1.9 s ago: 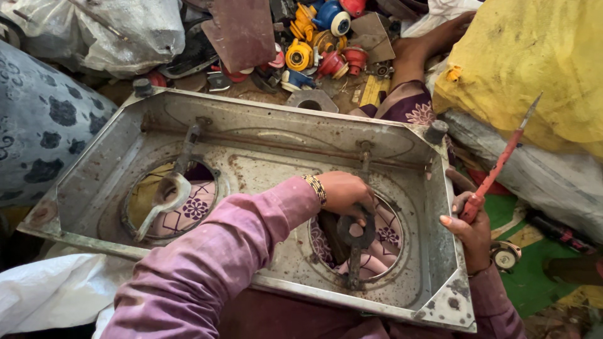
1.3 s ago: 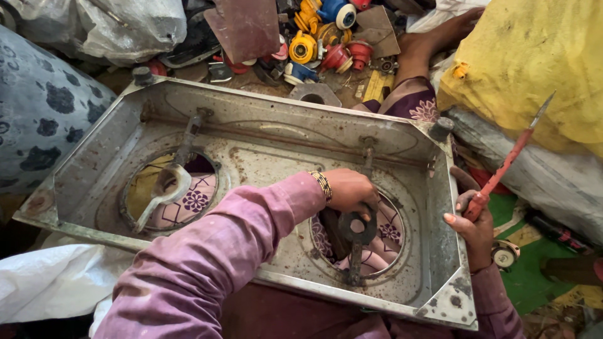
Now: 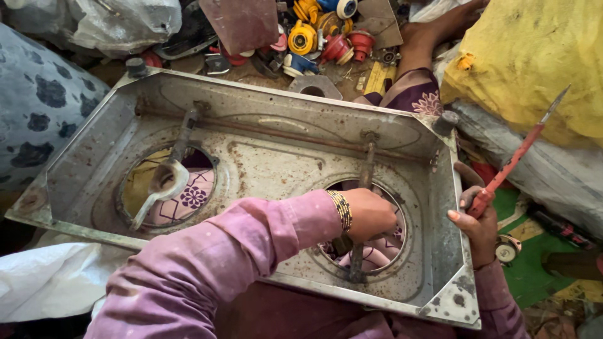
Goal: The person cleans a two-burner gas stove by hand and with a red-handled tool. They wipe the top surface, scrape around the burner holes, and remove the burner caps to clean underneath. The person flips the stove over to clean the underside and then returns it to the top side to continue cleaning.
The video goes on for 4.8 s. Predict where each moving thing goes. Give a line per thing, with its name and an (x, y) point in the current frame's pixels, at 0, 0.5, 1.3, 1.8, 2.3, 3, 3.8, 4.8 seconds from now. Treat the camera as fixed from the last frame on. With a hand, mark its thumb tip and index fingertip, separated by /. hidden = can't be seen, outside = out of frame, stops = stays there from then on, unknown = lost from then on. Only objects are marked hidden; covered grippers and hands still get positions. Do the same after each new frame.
left hand: (372, 238)/(375, 233) (359, 190)/(357, 186) (369, 226)/(384, 198) (350, 205)/(356, 183) (348, 211)/(353, 191) (353, 212)/(346, 182) (349, 209)/(346, 179) (363, 205)/(350, 176)

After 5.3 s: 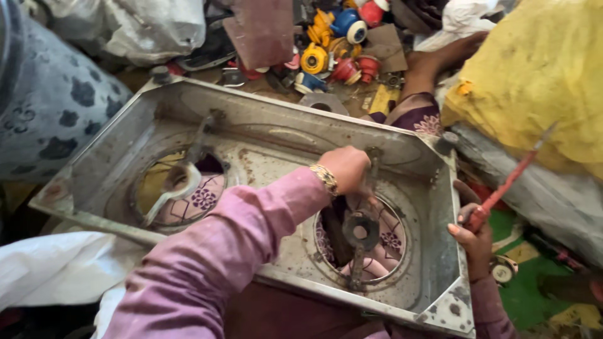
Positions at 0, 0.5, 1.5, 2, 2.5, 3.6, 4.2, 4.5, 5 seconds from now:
left hand: (369, 198)/(357, 178) (374, 209)/(360, 184) (376, 180)/(352, 175) (373, 178)/(374, 176) (370, 189)/(355, 178) (360, 210)/(365, 201) (357, 209)/(350, 201) (361, 217)/(354, 199) (366, 213)/(360, 196)

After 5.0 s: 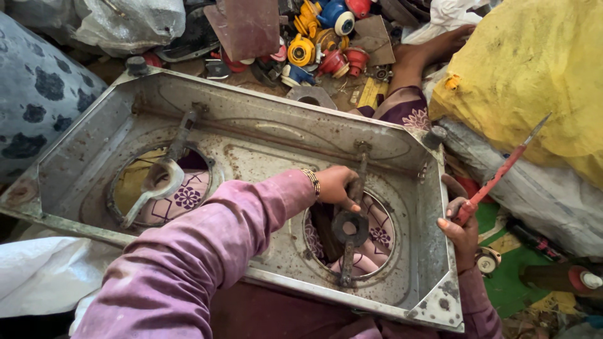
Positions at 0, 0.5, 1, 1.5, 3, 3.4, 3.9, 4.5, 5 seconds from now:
steel two-burner gas stove: (256, 193) (257, 194) (257, 192) (256, 194) (268, 155) (256, 27) (235, 62) (238, 66) (244, 67)
red-handled screwdriver: (499, 172) (500, 175) (504, 172) (503, 174) (472, 168) (540, 113) (430, 150) (371, 153) (350, 174)
left hand: (356, 212)/(350, 194) (356, 216)/(350, 199) (365, 217)/(355, 193) (334, 198)/(332, 180) (201, 52)/(169, 61) outside (144, 59)/(132, 59) (151, 70)/(138, 59) (160, 58)/(149, 50)
right hand: (439, 220)/(451, 214) (439, 223)/(452, 216) (442, 223)/(450, 207) (440, 222)/(453, 215) (424, 210)/(459, 187) (479, 140)/(509, 133) (394, 178)/(406, 178) (368, 186)/(373, 178) (362, 199)/(367, 183)

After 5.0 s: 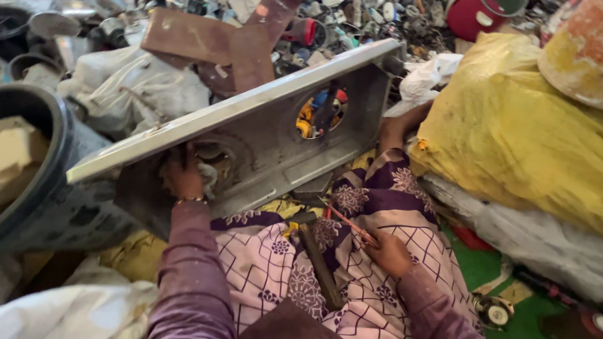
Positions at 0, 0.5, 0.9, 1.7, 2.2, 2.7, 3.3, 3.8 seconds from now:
steel two-burner gas stove: (253, 146) (258, 145) (256, 149) (257, 148) (277, 141) (275, 141) (271, 135) (256, 136)
red-handled screwdriver: (350, 223) (345, 227) (342, 231) (338, 234) (334, 242) (326, 249) (327, 251) (331, 250)
left hand: (191, 146)/(183, 142) (197, 147)/(187, 142) (199, 147)/(191, 146) (205, 146)/(196, 146) (219, 141)/(196, 142) (213, 148)/(201, 148) (205, 149)/(185, 147) (199, 151)/(181, 144)
right hand: (363, 246)/(367, 231) (362, 250)/(365, 238) (360, 252)/(362, 239) (359, 253)/(362, 243) (356, 255)/(354, 246) (353, 262)/(353, 252) (354, 265)/(354, 256) (355, 265)/(359, 259)

